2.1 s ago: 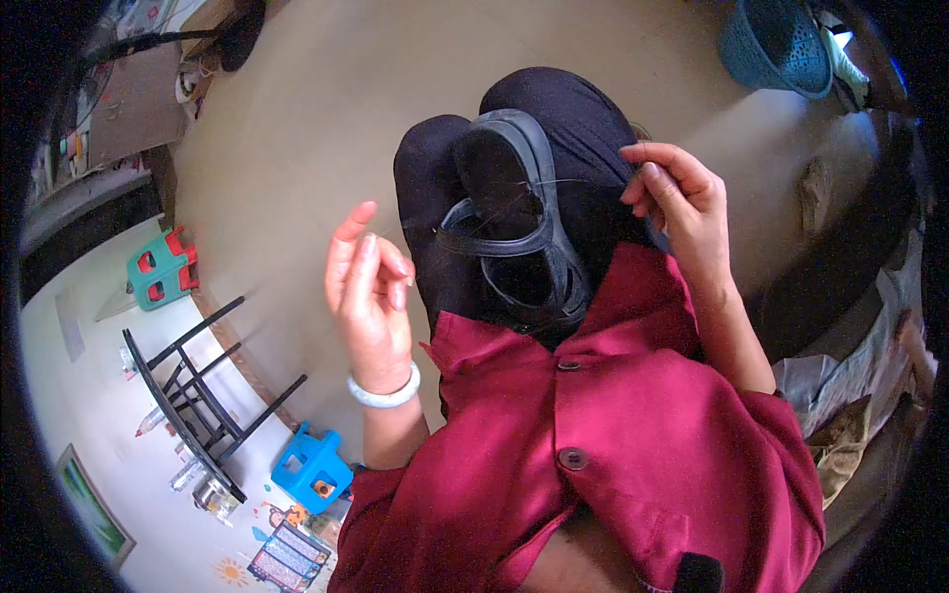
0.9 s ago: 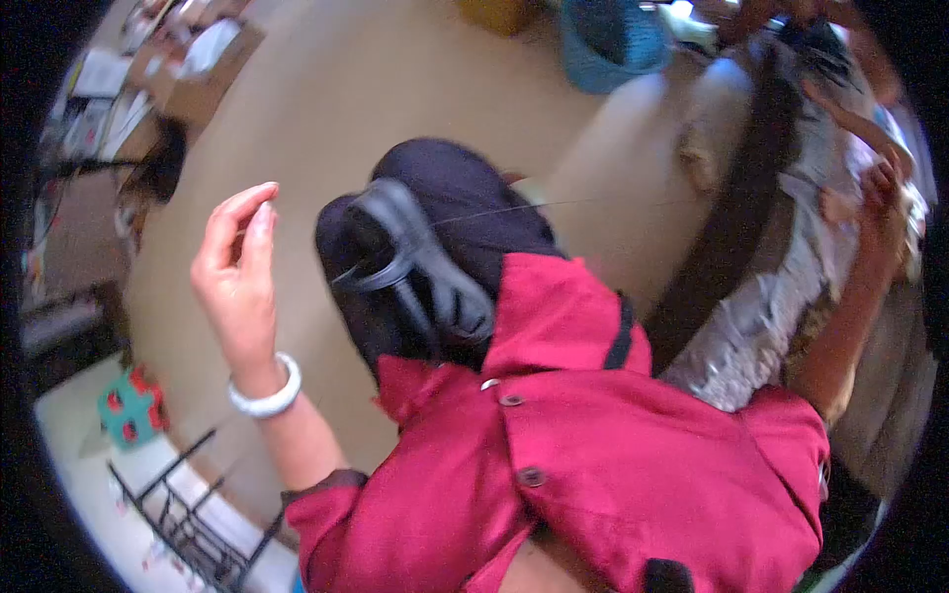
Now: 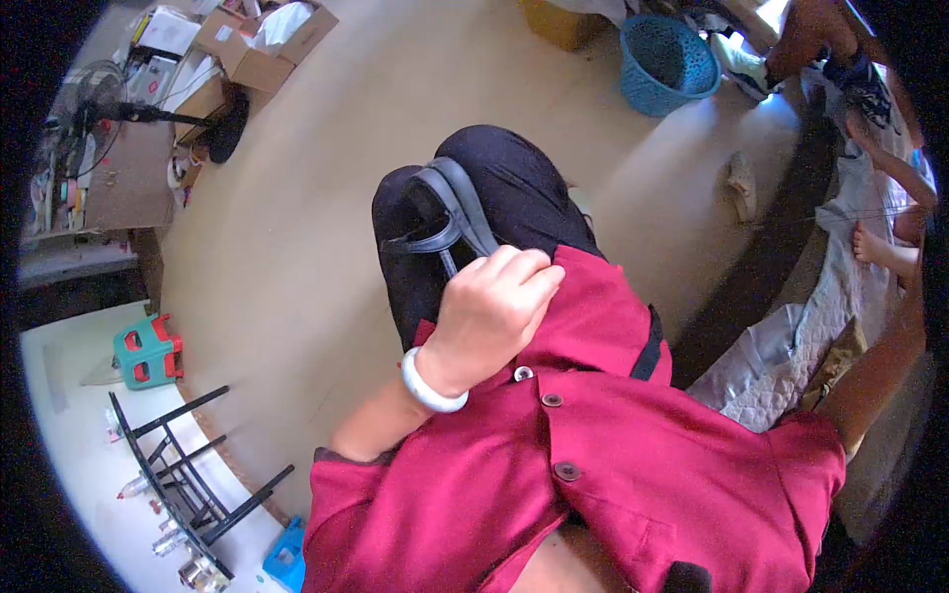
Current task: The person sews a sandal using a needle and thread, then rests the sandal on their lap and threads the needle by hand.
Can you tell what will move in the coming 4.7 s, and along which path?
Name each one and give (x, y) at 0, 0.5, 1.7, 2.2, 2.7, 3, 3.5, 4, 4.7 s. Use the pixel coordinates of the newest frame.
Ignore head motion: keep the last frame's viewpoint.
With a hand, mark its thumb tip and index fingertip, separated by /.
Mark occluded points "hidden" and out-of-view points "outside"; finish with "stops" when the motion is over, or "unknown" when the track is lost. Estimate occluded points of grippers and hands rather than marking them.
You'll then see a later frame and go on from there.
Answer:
sewing needle: hidden (516, 204) (530, 170) (477, 157) (476, 159) (476, 160) (426, 164) (438, 151) (481, 169)
black thread: (771, 222) (479, 202) (457, 209) (449, 198) (461, 199) (458, 202) (450, 204) (456, 199) (471, 197)
left hand: (550, 294)/(558, 270) (442, 249)/(436, 245) (430, 234)/(427, 213) (414, 222)/(416, 199) (444, 218)/(441, 203) (438, 221)/(434, 213) (442, 224)/(434, 212) (442, 217)/(438, 209) (451, 207)/(446, 204)

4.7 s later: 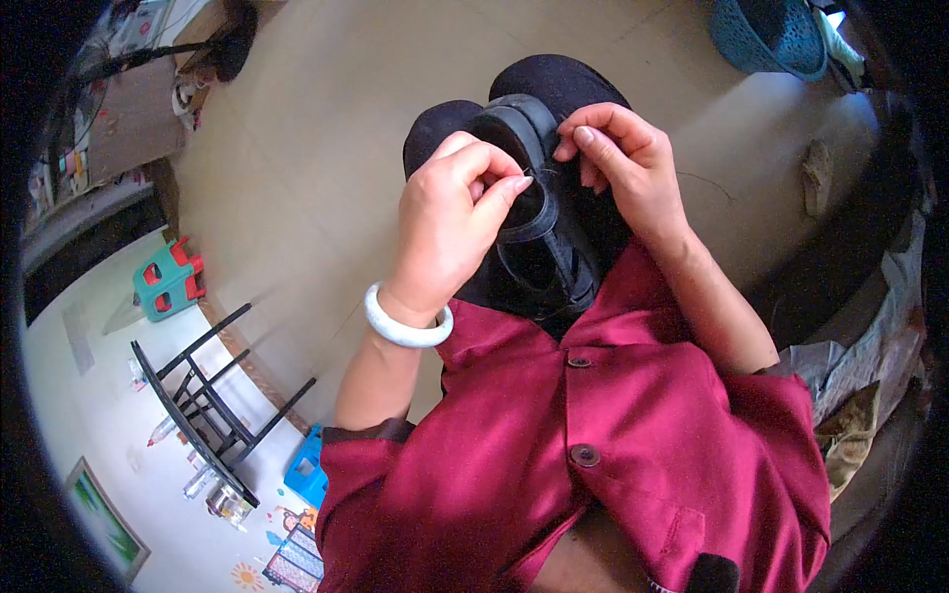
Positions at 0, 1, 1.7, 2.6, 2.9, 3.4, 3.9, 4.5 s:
sewing needle: (560, 133) (565, 120) (484, 158) hidden hidden hidden hidden hidden
black thread: (543, 172) (443, 220) (443, 245) (387, 291) (372, 178) (357, 162) (342, 225) (334, 195)
left hand: (513, 182)/(507, 176) (337, 182)/(386, 170) (333, 352)/(391, 281) (156, 402)/(126, 326) (202, 256)/(187, 203) (267, 194)/(266, 155) (221, 213)/(231, 195) (208, 148)/(198, 137)
right hand: (578, 130)/(562, 129) (578, 128)/(564, 129) (501, 147)/(496, 146) (873, 93)/(867, 73) (898, 212)/(900, 206) (887, 230)/(891, 224) (707, 133)/(709, 115) (755, 138)/(758, 122)

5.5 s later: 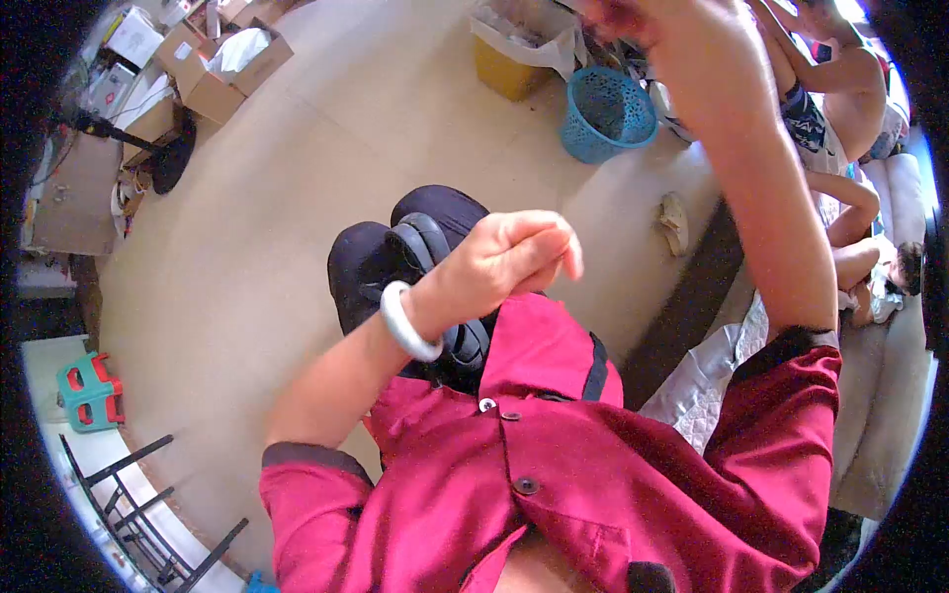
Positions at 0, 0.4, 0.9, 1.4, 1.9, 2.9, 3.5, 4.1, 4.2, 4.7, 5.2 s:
sewing needle: hidden hidden (332, 284) (494, 100) (482, 122) (501, 118) hidden hidden hidden hidden hidden
black thread: (387, 244) (454, 231) (202, 274) (467, 200) (283, 246) (279, 193) (250, 275) (244, 226) (272, 196) (293, 295) (443, 226)
left hand: (564, 244)/(569, 274) (364, 202)/(360, 141) (95, 174)/(107, 124) (267, 297)/(295, 303) (85, 359)/(96, 363) unknown
right hand: outside (688, 79)/(677, 74) (326, 282)/(319, 293) (514, 96)/(497, 95) (493, 131)/(482, 135) (512, 126)/(498, 129) (475, 171)/(471, 176) (445, 53)/(424, 58) (515, 28)/(493, 26) (724, 27)/(705, 16) (598, 80)/(596, 81)

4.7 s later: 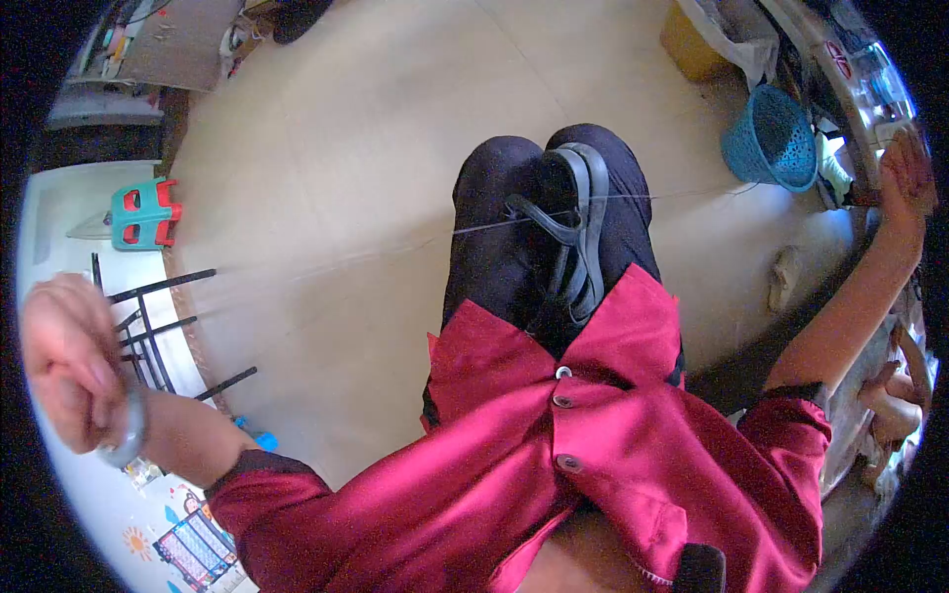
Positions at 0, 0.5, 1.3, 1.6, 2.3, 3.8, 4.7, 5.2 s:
sewing needle: hidden hidden (565, 94) (646, 73) (678, 93) (509, 176) (578, 160) (579, 191)
black thread: (467, 230) (614, 184) (503, 131) (509, 122) (490, 138) (506, 156) (545, 156) (542, 186)
left hand: (59, 325)/(85, 313) (329, 57)/(345, 73) (462, 127)/(474, 154) (388, 142)/(408, 163) (403, 163)/(421, 171) (486, 152)/(498, 148) (479, 138)/(509, 168) (492, 160)/(509, 199)

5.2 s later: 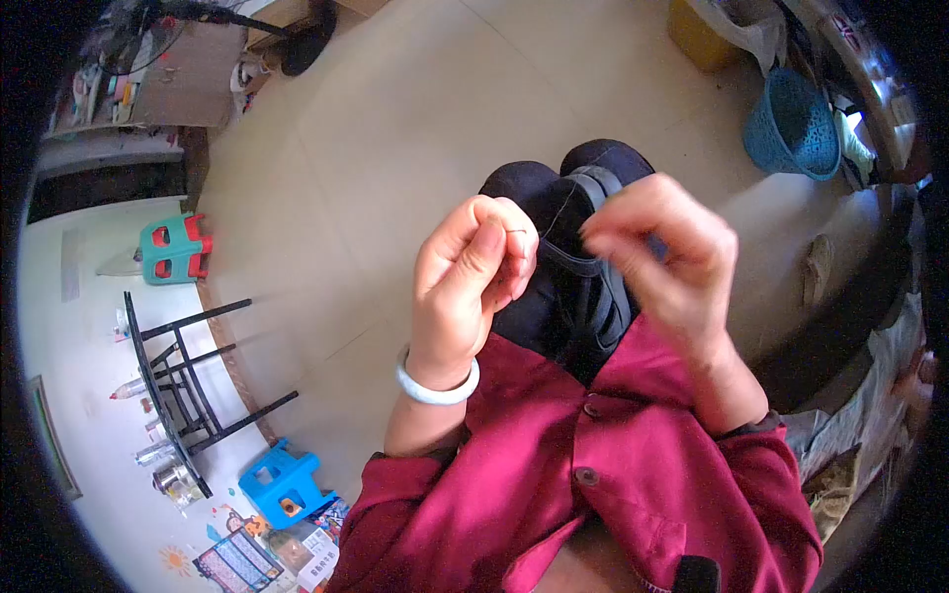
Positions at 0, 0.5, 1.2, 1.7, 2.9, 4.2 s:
sewing needle: (583, 237) (542, 265) (546, 264) (543, 267) (541, 265) (545, 276)
black thread: (543, 237) (534, 261) (539, 262) (536, 266) (534, 263) (536, 275)
right hand: (595, 238)/(603, 222) (558, 270)/(558, 256) (562, 265)/(569, 258) (567, 267)/(569, 259) (561, 270)/(573, 263) (572, 281)/(575, 275)

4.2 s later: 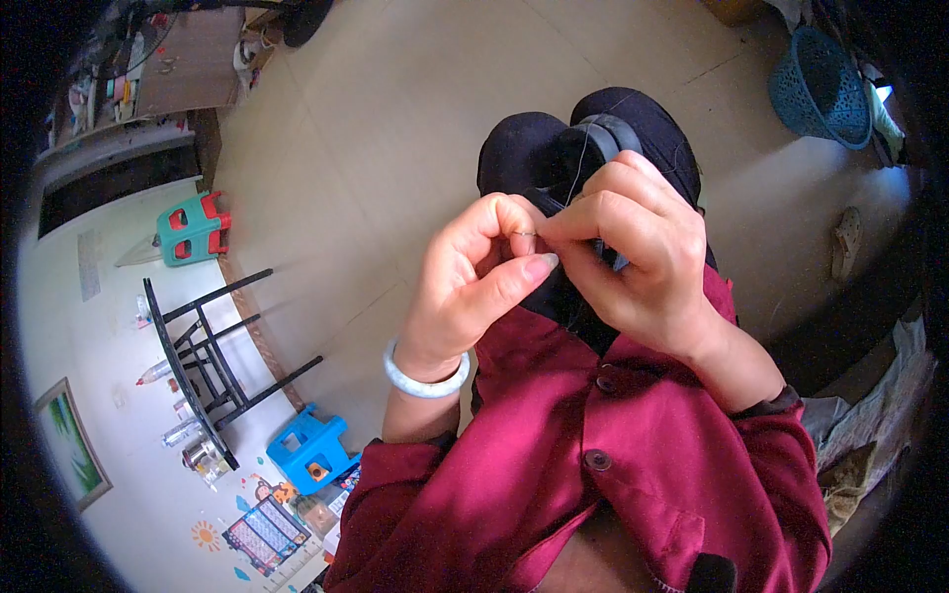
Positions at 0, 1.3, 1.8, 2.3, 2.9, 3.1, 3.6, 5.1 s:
sewing needle: (537, 234) (541, 232) (538, 233) (533, 236) (526, 239) (523, 241) (520, 258) (514, 255)
black thread: (526, 233) (529, 234) (527, 235) (523, 237) (503, 267) (498, 269) (500, 283) (499, 291)
left hand: (545, 263)/(522, 256) (547, 266)/(524, 260) (548, 270)/(527, 266) (540, 272)/(521, 267) (486, 226)/(519, 270) (498, 236)/(515, 266) (509, 261)/(513, 281) (491, 258)/(502, 273)

